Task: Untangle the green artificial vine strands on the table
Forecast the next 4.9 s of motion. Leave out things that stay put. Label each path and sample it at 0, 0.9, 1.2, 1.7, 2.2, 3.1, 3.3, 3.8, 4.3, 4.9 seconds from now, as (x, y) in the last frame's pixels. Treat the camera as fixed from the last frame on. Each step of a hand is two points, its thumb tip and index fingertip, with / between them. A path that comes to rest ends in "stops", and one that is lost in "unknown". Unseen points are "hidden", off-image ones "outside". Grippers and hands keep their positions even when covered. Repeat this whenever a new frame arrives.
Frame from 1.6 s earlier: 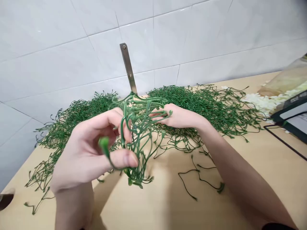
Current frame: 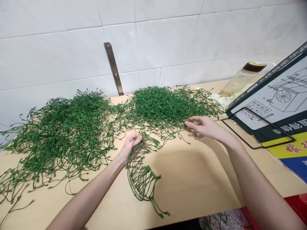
green artificial vine strand with side shoots: (141, 174) (143, 173) (143, 173) (144, 171) (145, 170) (146, 172) (147, 173) stops
left hand: (143, 135)/(140, 140) (145, 136)/(142, 136) (148, 138)/(138, 132) (143, 138)/(141, 136) (140, 136)/(141, 136) (152, 142)/(148, 139) (153, 143)/(150, 141) (151, 139)/(144, 142) (149, 138)/(147, 137) (149, 136)/(144, 142)
right hand: (184, 123)/(185, 123) (152, 133)/(152, 132) (161, 124)/(161, 132) (162, 124)/(156, 133) (176, 112)/(171, 121) (150, 136)/(153, 141) (149, 136)/(153, 140) (150, 135)/(155, 136) (149, 136)/(154, 137) (150, 134)/(153, 139)

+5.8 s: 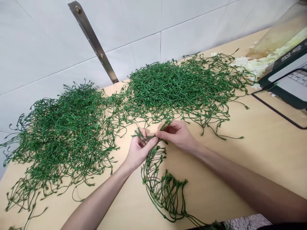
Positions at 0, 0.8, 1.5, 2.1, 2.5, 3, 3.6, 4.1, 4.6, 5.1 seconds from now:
green artificial vine strand with side shoots: (158, 183) (157, 182) (155, 179) (155, 181) (155, 182) (155, 183) (154, 181) (154, 180) stops
left hand: (157, 138)/(146, 139) (163, 144)/(152, 142) (162, 144)/(144, 120) (166, 151)/(148, 120) (167, 150)/(143, 120) (168, 152)/(141, 120) (159, 140)/(150, 126) (157, 139)/(151, 136) (152, 136)/(145, 136) (150, 133)/(139, 135)
right hand: (155, 136)/(158, 133) (164, 115)/(161, 121) (164, 116)/(163, 114) (154, 146)/(157, 145) (153, 144)/(157, 144) (153, 147)/(155, 145) (159, 132)/(159, 131) (161, 124)/(163, 125) (159, 129)/(161, 126) (159, 131)/(161, 122)

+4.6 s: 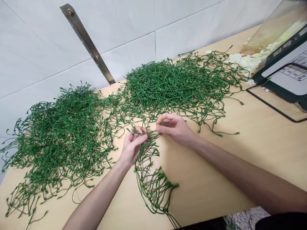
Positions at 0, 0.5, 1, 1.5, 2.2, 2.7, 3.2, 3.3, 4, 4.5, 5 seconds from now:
green artificial vine strand with side shoots: (151, 178) (150, 177) (150, 177) (151, 178) (153, 179) (154, 180) (154, 181) (154, 181) (153, 180) (153, 180) (156, 189)
left hand: (149, 136)/(142, 135) (147, 133)/(136, 135) (146, 132)/(132, 137) (153, 138)/(137, 142) (150, 135)/(141, 144) (154, 137)/(145, 142) (153, 136)/(136, 126) (154, 137)/(135, 125) (156, 139)/(144, 127) (154, 138)/(147, 133) (161, 138)/(150, 143)
right hand: (155, 129)/(158, 125) (155, 131)/(158, 122) (156, 127)/(160, 125) (154, 134)/(157, 123) (154, 131)/(159, 126) (153, 133)/(157, 129) (152, 135)/(154, 131) (152, 136)/(155, 131) (154, 137)/(154, 126) (153, 131)/(152, 127) (153, 133)/(154, 135)

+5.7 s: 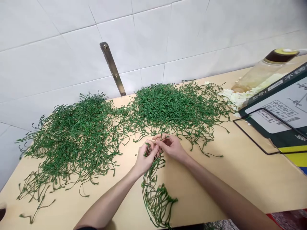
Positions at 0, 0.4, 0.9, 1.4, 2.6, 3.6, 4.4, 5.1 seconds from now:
green artificial vine strand with side shoots: (153, 187) (155, 190) (158, 188) (159, 186) (159, 182) (157, 174) (155, 171) (154, 176)
left hand: (158, 145)/(153, 151) (160, 150)/(154, 156) (157, 152)/(152, 147) (159, 147)/(156, 139) (157, 148)/(145, 134) (156, 143)/(151, 139) (149, 140)/(146, 140) (156, 147)/(153, 140)
right hand: (155, 141)/(158, 144) (166, 127)/(163, 133) (180, 120)/(186, 112) (184, 122)/(188, 112) (162, 138)/(165, 137) (160, 139)/(162, 138) (167, 138)/(170, 145) (159, 146)/(159, 142)

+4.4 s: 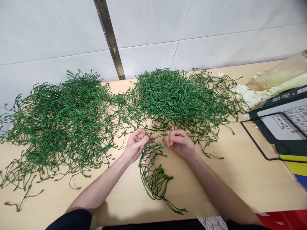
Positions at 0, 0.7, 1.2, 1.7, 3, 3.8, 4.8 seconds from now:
green artificial vine strand with side shoots: (153, 172) (151, 176) (153, 177) (154, 177) (157, 184) (161, 188) (162, 182)
left hand: (149, 138)/(145, 135) (157, 146)/(153, 136) (159, 144)/(158, 139) (157, 143)/(156, 139) (162, 145)/(152, 148) (164, 153)/(154, 153) (154, 141)/(147, 141)
right hand: (172, 138)/(173, 145) (160, 145)/(160, 140) (160, 143)/(160, 130) (156, 145)/(157, 137) (157, 137)/(156, 135) (168, 128)/(168, 129) (187, 118)/(183, 121)

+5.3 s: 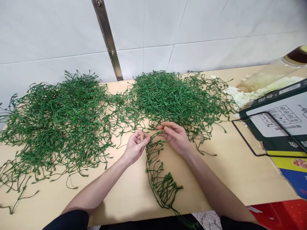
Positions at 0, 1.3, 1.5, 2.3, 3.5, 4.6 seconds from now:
green artificial vine strand with side shoots: (158, 177) (156, 174) (156, 175) (155, 174) (154, 176) (153, 173)
left hand: (150, 139)/(142, 140) (155, 144)/(144, 129) (157, 142)/(154, 140) (156, 143)/(149, 148) (156, 143)/(155, 145) (157, 145)/(156, 139)
right hand: (167, 127)/(164, 124) (157, 136)/(157, 140) (157, 136)/(156, 139) (156, 135)/(158, 139) (206, 112)/(181, 108) (159, 132)/(159, 131)

